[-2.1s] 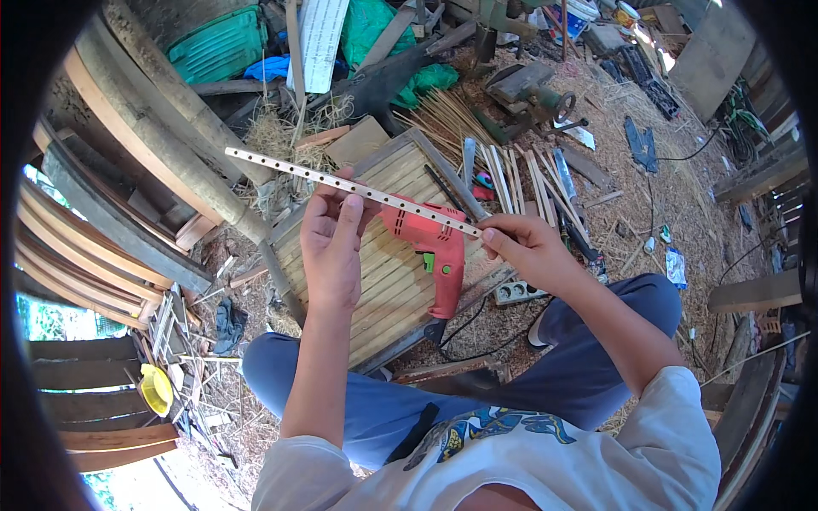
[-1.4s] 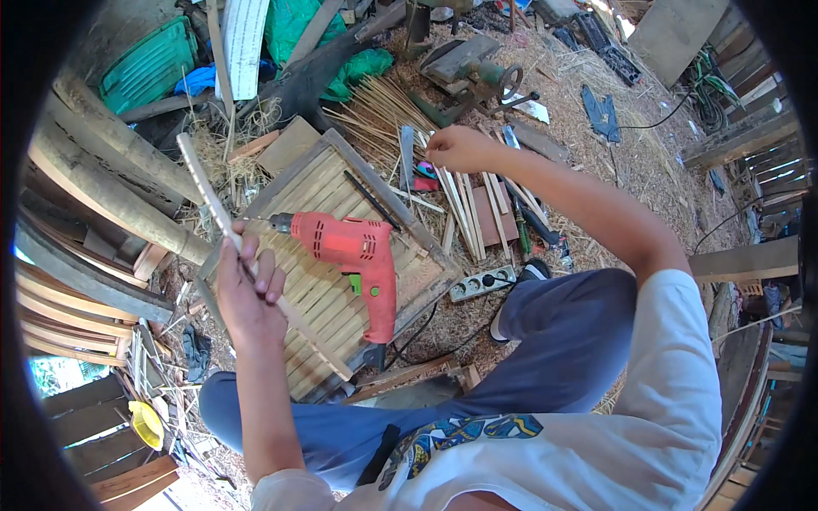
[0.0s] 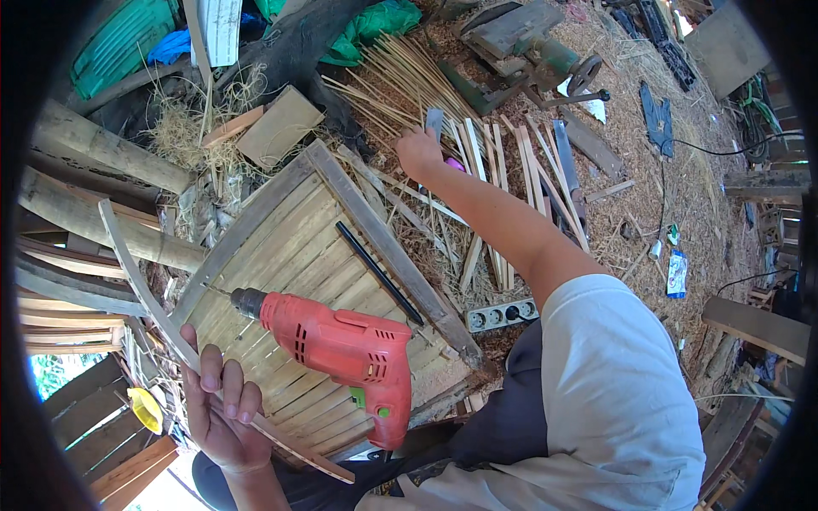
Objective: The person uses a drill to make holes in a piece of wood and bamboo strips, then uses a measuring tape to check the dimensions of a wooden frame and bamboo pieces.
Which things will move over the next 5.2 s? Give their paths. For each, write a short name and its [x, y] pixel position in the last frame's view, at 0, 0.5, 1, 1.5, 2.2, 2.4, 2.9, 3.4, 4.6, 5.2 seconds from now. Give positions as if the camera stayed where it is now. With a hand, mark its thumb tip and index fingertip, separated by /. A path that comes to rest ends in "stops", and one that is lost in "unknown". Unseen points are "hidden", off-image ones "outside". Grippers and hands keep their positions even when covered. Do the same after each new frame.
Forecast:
wooden strip with drilled holes: [192, 360] [190, 367] [188, 386] [175, 411] hidden hidden hidden [143, 486] [170, 458] [189, 458]
thin bamboo dowel: hidden [386, 113] [379, 111] [373, 32] hidden hidden outside [432, 414] [486, 444] [512, 423]
left hand: [182, 363]/[188, 318] [179, 371]/[180, 320] [168, 380]/[171, 328] [154, 418]/[145, 355] unknown
right hand: [403, 157]/[402, 149] [405, 144]/[403, 142] [403, 136]/[402, 130] [360, 53]/[353, 46] unknown

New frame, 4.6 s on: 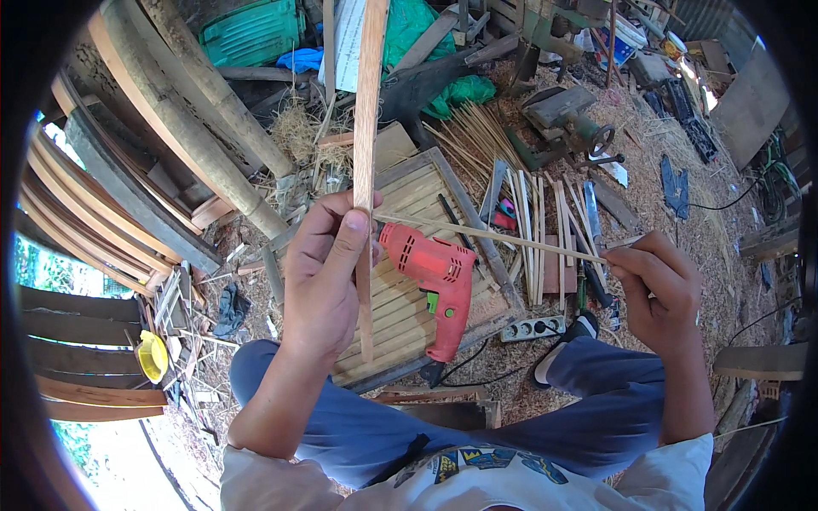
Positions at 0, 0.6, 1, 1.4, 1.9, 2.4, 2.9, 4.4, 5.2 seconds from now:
wooden strip with drilled holes: [363, 194] [376, 199] [381, 210] [266, 209] [229, 237] [248, 230] [273, 221] [326, 227] [323, 222]
thin bamboo dowel: [527, 243] [539, 239] [561, 217] [447, 101] [363, 122] [447, 151] [458, 170] [503, 224] [510, 243]
left hand: [348, 207]/[371, 196] [365, 213]/[381, 203] [381, 229]/[390, 218] [273, 217]/[279, 204] [244, 248]/[241, 237] [259, 243]/[263, 229] [274, 235]/[282, 211] [325, 245]/[320, 220] [328, 246]/[334, 221]
right hand: [616, 262]/[612, 252] [621, 256]/[616, 244] [621, 223]/[617, 207] [616, 171]/[625, 126] [548, 190]/[542, 167] [612, 125]/[616, 101] [639, 133]/[631, 130] [570, 219]/[575, 194] [545, 243]/[545, 234]

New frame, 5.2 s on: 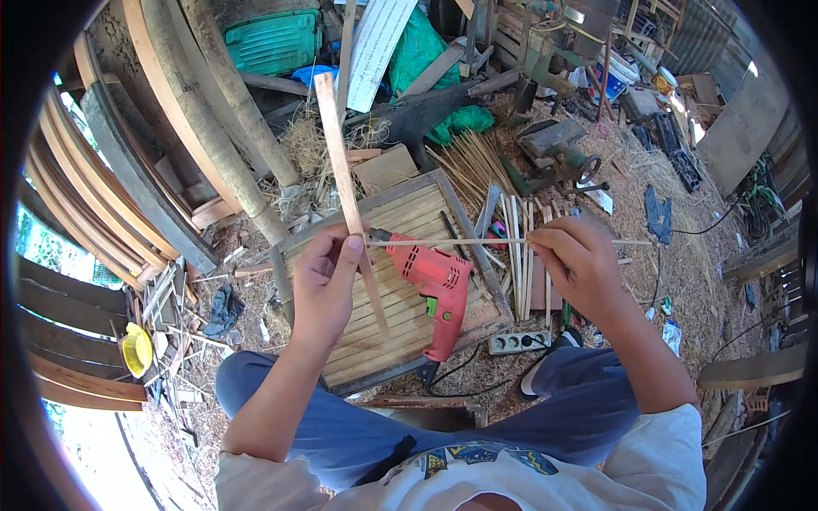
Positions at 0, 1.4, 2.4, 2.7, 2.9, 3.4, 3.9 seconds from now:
wooden strip with drilled holes: [351, 215] [344, 211] [343, 220] [327, 242] [323, 248] [308, 269] [292, 250]
thin bamboo dowel: [509, 240] [519, 224] [523, 227] [514, 222] [512, 224] [513, 224] [491, 294]
left hand: [355, 235]/[359, 216] [326, 221]/[362, 223] [360, 231]/[347, 217] [331, 220]/[343, 204] [317, 215]/[335, 199] [302, 218]/[307, 196] [269, 201]/[280, 174]
right hand: [536, 243]/[537, 235] [559, 236]/[551, 224] [556, 241]/[547, 225] [556, 242]/[545, 226] [554, 242]/[544, 227] [556, 242]/[548, 229] [537, 292]/[522, 281]

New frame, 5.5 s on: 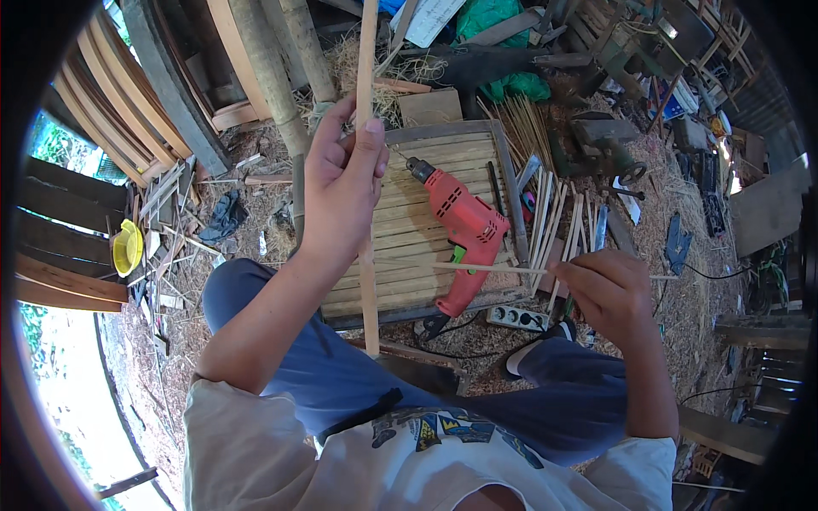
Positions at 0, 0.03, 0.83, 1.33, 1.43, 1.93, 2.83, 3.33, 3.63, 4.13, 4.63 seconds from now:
wooden strip with drilled holes: [364, 164] [365, 164] [385, 221] [389, 229] [389, 229] [387, 227] [393, 213] [423, 225] [391, 226] [391, 214] [394, 224]
thin bamboo dowel: [530, 271] [530, 271] [529, 271] [525, 279] [521, 281] [509, 302] [504, 304] [498, 336] [512, 298] [515, 293] [503, 312]
left hand: [371, 113]/[365, 92] [371, 115]/[369, 97] [381, 136]/[395, 153] [389, 143]/[404, 156] [388, 142]/[404, 155] [394, 137]/[412, 159] [401, 131]/[422, 158] [428, 153]/[446, 177] [400, 129]/[418, 147] [402, 125]/[420, 144] [412, 127]/[430, 149]
right hand: [570, 280]/[559, 263] [570, 281]/[560, 264] [565, 268]/[562, 260] [558, 274]/[555, 269] [554, 276]/[550, 271] [535, 302]/[529, 298] [530, 310]/[527, 305] [509, 344]/[504, 339] [534, 295]/[539, 287] [530, 293]/[531, 287] [513, 325]/[509, 310]

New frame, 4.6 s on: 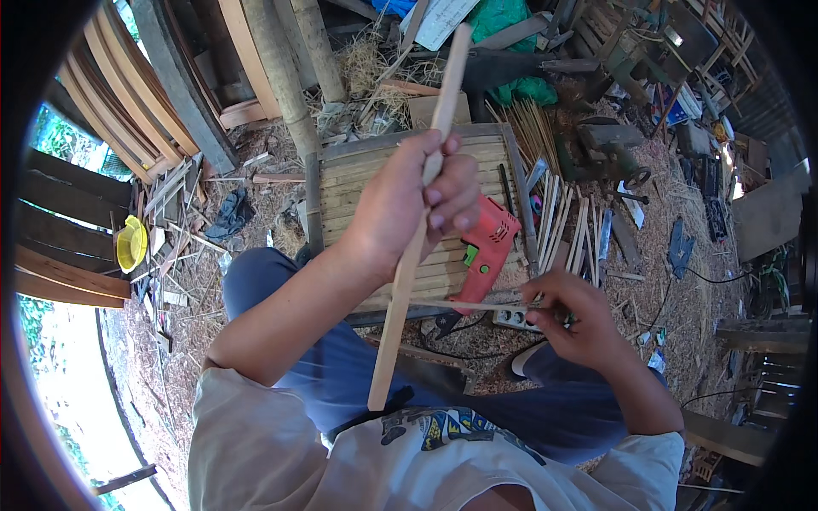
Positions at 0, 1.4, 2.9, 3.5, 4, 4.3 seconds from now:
wooden strip with drilled holes: [419, 218] [414, 208] [483, 180] [494, 191] [508, 207] [523, 221]
thin bamboo dowel: [518, 308] [526, 303] [588, 246] [582, 253] [595, 255] [605, 252]
left hand: [440, 125]/[457, 147] [437, 109]/[485, 122] [491, 178]/[484, 197] [499, 187]/[487, 203] [507, 206]/[500, 228] [519, 216]/[514, 241]
right hand: [527, 321]/[524, 306] [549, 314]/[541, 315] [596, 268]/[598, 257] [585, 274]/[583, 265] [603, 258]/[599, 257] [596, 249]/[599, 241]

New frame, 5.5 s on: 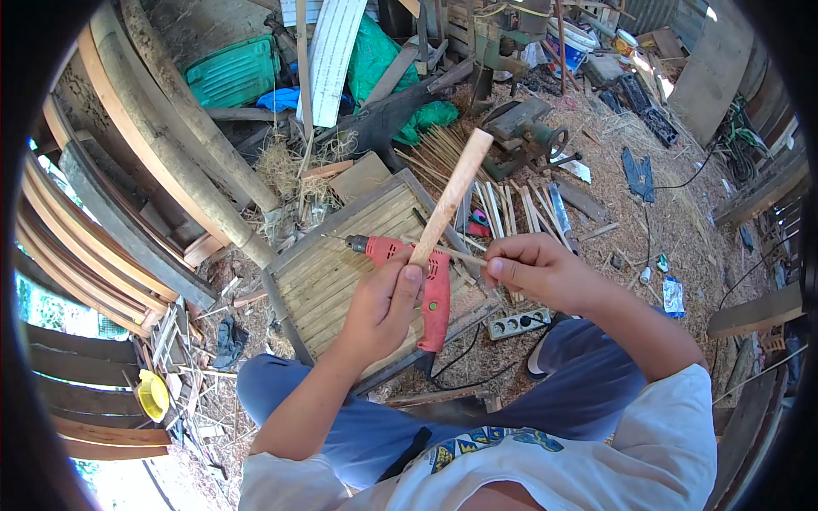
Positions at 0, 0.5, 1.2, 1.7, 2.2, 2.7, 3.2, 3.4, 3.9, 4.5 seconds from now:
wooden strip with drilled holes: [417, 262] [423, 261] [426, 296] [432, 320] [429, 322] [441, 330] [446, 343] [443, 316] [432, 301] [429, 334]
thin bamboo dowel: [514, 268] [515, 253] [517, 302] [499, 292] [494, 295] [497, 292] [505, 292] [508, 285] [503, 303] [501, 344]
left hand: [412, 262]/[419, 278] [419, 273]/[432, 292] [431, 303]/[431, 294] [445, 339]/[436, 316] [463, 362]/[437, 317] [464, 366]/[462, 325] [470, 380]/[461, 342] [461, 358]/[457, 314] [446, 313]/[438, 293] [448, 340]/[442, 320]
right hand: [485, 265]/[487, 284] [483, 257]/[485, 247] [492, 285]/[485, 309] [494, 302]/[486, 304] [491, 301]/[485, 304] [496, 301]/[493, 296] [500, 309]/[501, 301] [499, 301]/[495, 289] [485, 312]/[482, 308] [491, 346]/[468, 354]

